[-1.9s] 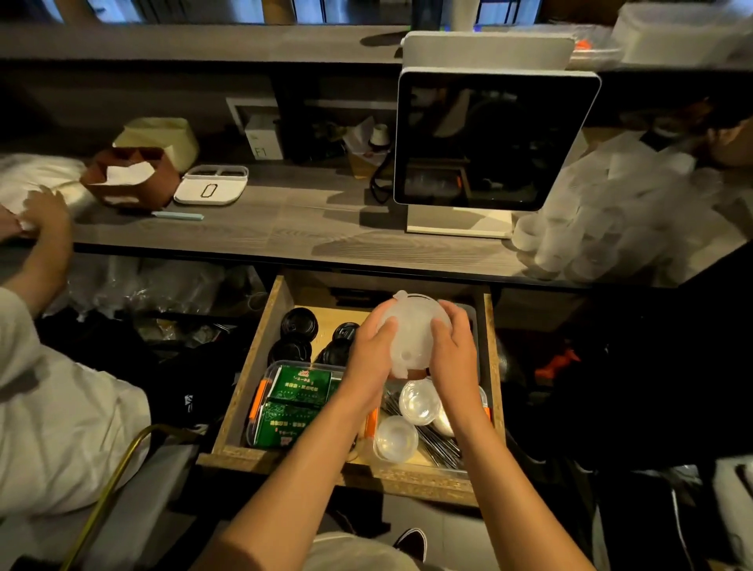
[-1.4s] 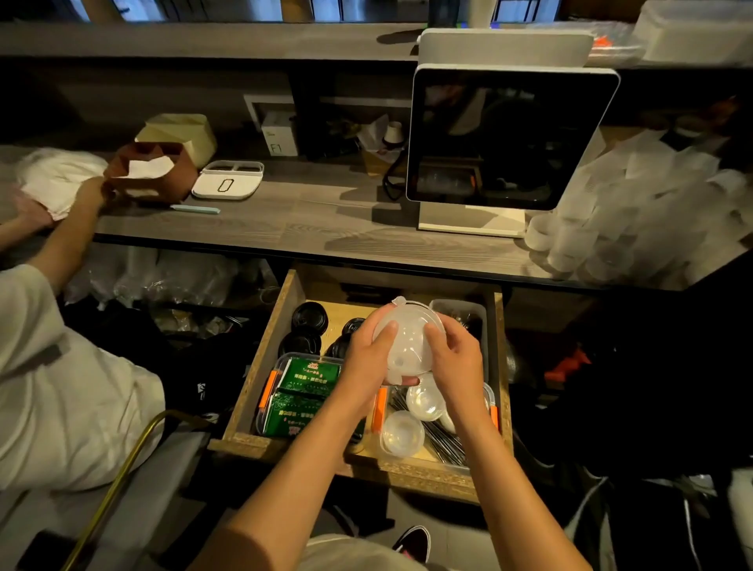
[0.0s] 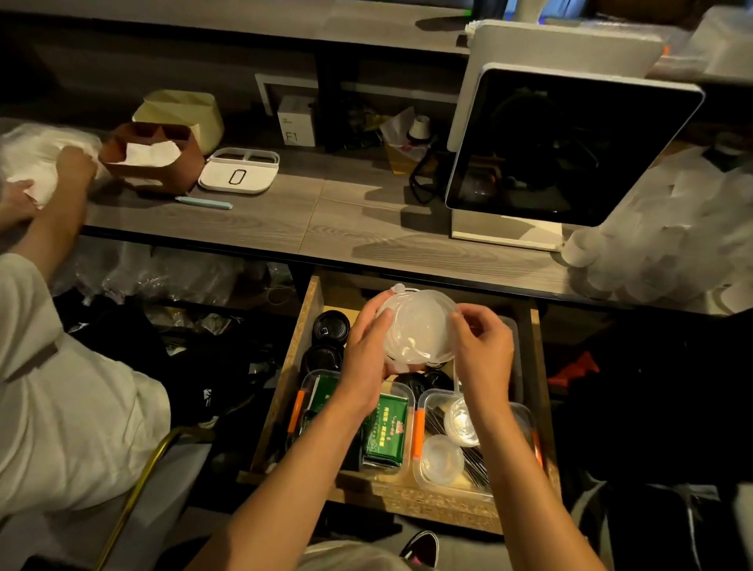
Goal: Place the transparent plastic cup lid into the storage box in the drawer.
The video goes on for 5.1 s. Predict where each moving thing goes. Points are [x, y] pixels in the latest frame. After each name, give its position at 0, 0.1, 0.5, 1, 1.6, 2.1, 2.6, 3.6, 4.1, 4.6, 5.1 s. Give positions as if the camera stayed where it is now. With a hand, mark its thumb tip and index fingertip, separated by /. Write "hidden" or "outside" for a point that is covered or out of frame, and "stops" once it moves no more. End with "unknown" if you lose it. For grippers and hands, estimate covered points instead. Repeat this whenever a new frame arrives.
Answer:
stack of translucent cup lids: [416, 327] [400, 319] [378, 299] [381, 314] [410, 312] [405, 313] [394, 305] [383, 321] [402, 339] [399, 319] [410, 331]
translucent cup lid: [424, 327] [435, 324] [414, 331] [415, 344] [406, 309] [401, 312] [386, 303] [422, 310] [407, 328] [398, 313] hidden
left hand: [389, 307]/[398, 288] [378, 303]/[387, 282] [354, 290]/[358, 266] [361, 288]/[372, 273] [378, 297]/[385, 275] [366, 293]/[381, 275] [376, 299]/[364, 274] [354, 278]/[380, 284] [388, 317]/[398, 297] [365, 282]/[390, 286] [401, 314]/[402, 290]
right hand: [456, 312]/[454, 303] [463, 308]/[457, 296] [424, 284]/[407, 299] [417, 302]/[417, 303] [445, 300]/[437, 299] [434, 295]/[436, 289] [412, 320]/[418, 314] [443, 286]/[438, 276] [406, 299]/[398, 272] [425, 292]/[425, 284] [436, 308]/[435, 300]

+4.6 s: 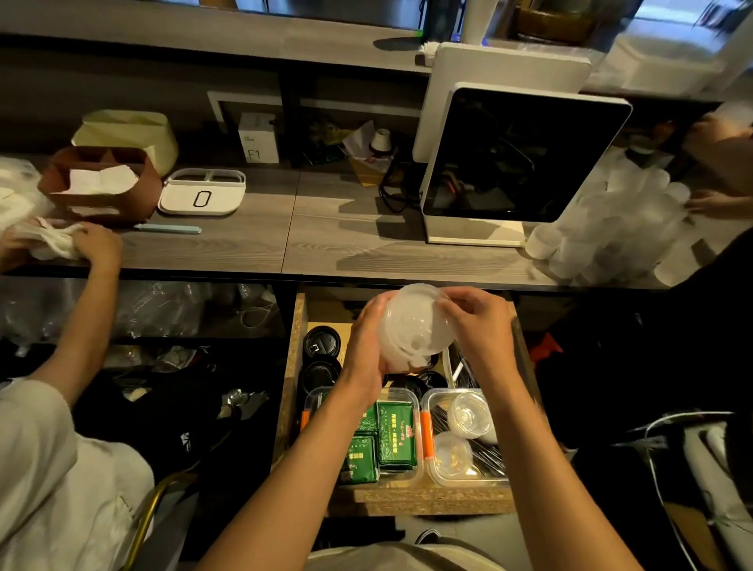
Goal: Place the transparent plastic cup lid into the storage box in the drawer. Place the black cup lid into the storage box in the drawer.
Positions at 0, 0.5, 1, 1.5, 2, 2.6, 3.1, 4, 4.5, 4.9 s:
stack of translucent cup lids: [413, 326] [423, 336] [412, 374] [355, 430] [351, 423] stops
black cup lid: hidden hidden hidden [370, 347] [370, 347] [370, 347] [380, 335] [321, 360] [326, 356] [348, 341]
black cup lid: hidden hidden hidden hidden hidden hidden hidden [368, 346] [370, 322] [361, 315]
left hand: [389, 294]/[406, 295] [419, 320]/[417, 298] [399, 354]/[405, 336] [331, 406]/[343, 416] [323, 391]/[328, 394] [357, 337]/[362, 345] [374, 326]/[372, 332] [308, 336]/[327, 339] [314, 332]/[332, 335] [326, 312]/[348, 320]
right hand: [440, 297]/[437, 289] [449, 311]/[446, 304] [426, 347]/[414, 343] [369, 413]/[368, 407] [366, 391]/[372, 380] [376, 370]/[379, 351] [387, 338]/[392, 340] [369, 353]/[370, 327] [375, 327]/[378, 328] [361, 324]/[359, 321]

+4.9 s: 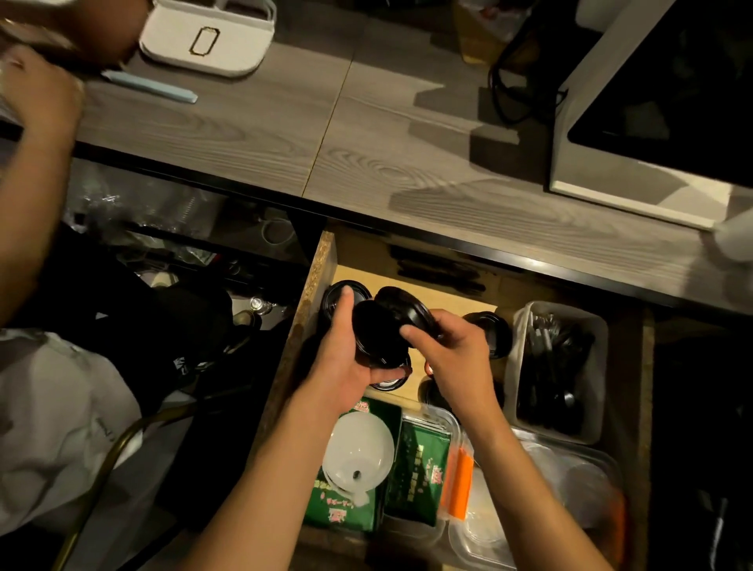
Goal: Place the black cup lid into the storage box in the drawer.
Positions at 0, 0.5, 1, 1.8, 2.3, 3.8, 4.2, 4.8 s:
black cup lid: [379, 333] [374, 342] [366, 364] [359, 376] [291, 349] [365, 354] [335, 356] [267, 363]
black cup lid: [407, 312] [380, 339] [447, 352] [358, 377] hidden hidden hidden hidden
black cup lid: [344, 299] [344, 299] [344, 299] [344, 299] [348, 302] [364, 352] [331, 359] hidden
left hand: [352, 289]/[386, 305] [363, 322]/[382, 310] [330, 328]/[384, 335] [359, 370]/[358, 363] [284, 343]/[273, 322] [353, 325]/[365, 322] [324, 339]/[316, 333] [252, 348]/[246, 341]
right hand: [404, 328]/[402, 321] [396, 353]/[397, 320] [475, 336]/[453, 317] [384, 350]/[376, 356] [346, 309]/[362, 301] [392, 324]/[367, 315] [358, 319]/[333, 315] [334, 351]/[340, 338]

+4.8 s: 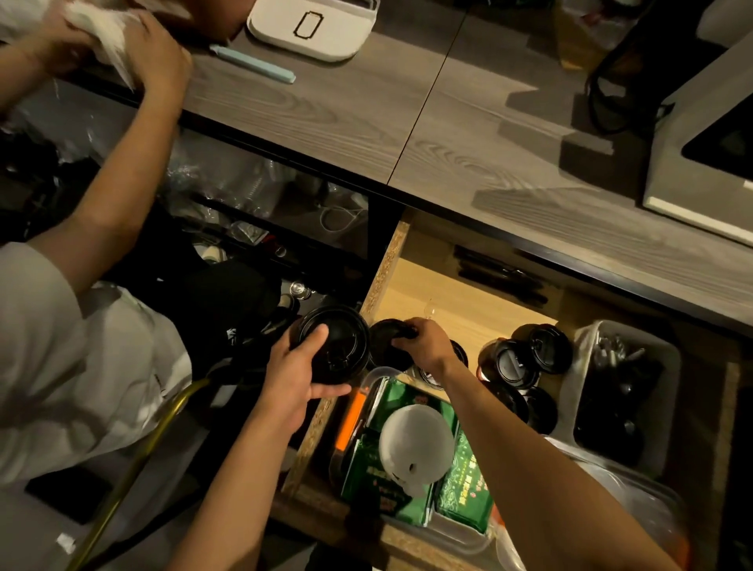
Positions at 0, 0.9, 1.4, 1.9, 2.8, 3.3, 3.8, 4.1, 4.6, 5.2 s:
black cup lid: [333, 344] [462, 355] [560, 431] [644, 435] [620, 408] [576, 380] [553, 348] [499, 313] [497, 314] [527, 340]
black cup lid: [392, 344] [510, 334] [553, 394] [608, 394] hidden hidden hidden hidden hidden hidden
black cup lid: [545, 348] [545, 348] [545, 348] [545, 348] [545, 348] [545, 348] [545, 348] [547, 342] [549, 326] [523, 328]
left hand: [328, 326]/[317, 319] [440, 294]/[447, 301] [582, 364]/[539, 321] [557, 334]/[593, 325] [586, 347]/[580, 325] [557, 356]/[556, 334] [538, 329]/[532, 312] [490, 300]/[476, 287] [485, 301]/[474, 291] [502, 292]/[502, 310]
right hand: [393, 342]/[398, 331] [531, 335]/[530, 320] [587, 392]/[587, 366] [694, 361]/[653, 339] [625, 354]/[594, 341] [597, 338]/[549, 340] [606, 327]/[562, 338] [548, 342]/[562, 326] [550, 340]/[548, 335] [541, 358]/[538, 348]

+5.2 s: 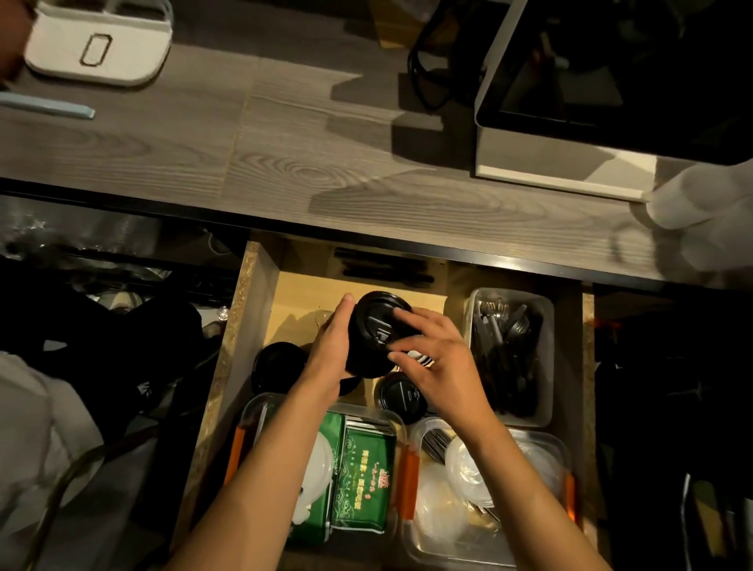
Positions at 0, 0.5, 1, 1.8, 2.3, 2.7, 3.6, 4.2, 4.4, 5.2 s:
black cup lid: [376, 338] [378, 340] [393, 330] [378, 337] [317, 303] [298, 305] [284, 308] stops
black cup lid: [337, 370] [337, 370] [337, 370] [337, 370] [337, 370] [337, 370] [337, 370] [360, 330] [352, 325] [396, 334]
left hand: [350, 295]/[365, 308] [369, 322]/[376, 309] [382, 320]/[390, 300] [369, 311]/[370, 304] [298, 288]/[294, 289] [279, 304]/[281, 307] [307, 321]/[311, 332] [333, 325]/[331, 320] [342, 321]/[348, 309] [397, 319]/[385, 319]
right hand: [391, 353]/[387, 344] [392, 369]/[383, 359] [420, 299]/[387, 303] [389, 319]/[376, 312] [326, 292]/[330, 295] [306, 294]/[317, 295] [357, 359]/[373, 344] [375, 326]/[372, 325] [367, 325]/[359, 327] [417, 329]/[411, 323]

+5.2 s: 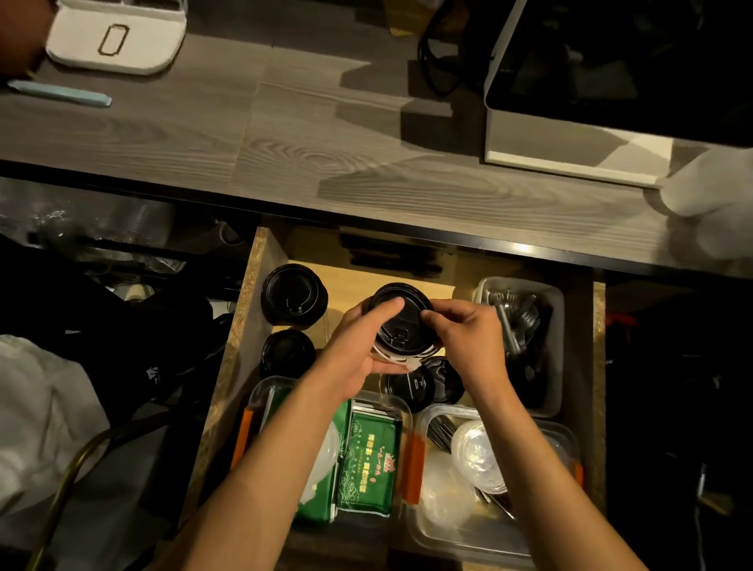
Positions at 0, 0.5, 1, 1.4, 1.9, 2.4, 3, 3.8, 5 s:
black cup lid: [404, 319] [438, 326] [387, 380] [339, 368] [329, 372] [328, 369] [401, 425] [351, 495] [360, 411]
black cup lid: hidden [362, 338] [286, 374] [295, 370] [317, 381] [316, 377] [393, 434] [345, 508] [354, 420]
translucent cup lid: hidden hidden hidden hidden hidden hidden [228, 434] [284, 483] [262, 474]
left hand: [404, 301]/[393, 303] [350, 323]/[352, 306] [270, 352]/[277, 344] [263, 336]/[295, 328] [282, 335]/[322, 335] [281, 335]/[309, 331] [228, 383]/[241, 374] [267, 437]/[266, 420] [329, 380]/[352, 361]
right hand: [424, 312]/[419, 306] [458, 316]/[454, 306] [402, 366]/[395, 356] [342, 347]/[327, 347] [354, 353]/[362, 340] [342, 349]/[351, 339] [408, 386]/[384, 387] [336, 442]/[350, 485] [385, 351]/[374, 389]

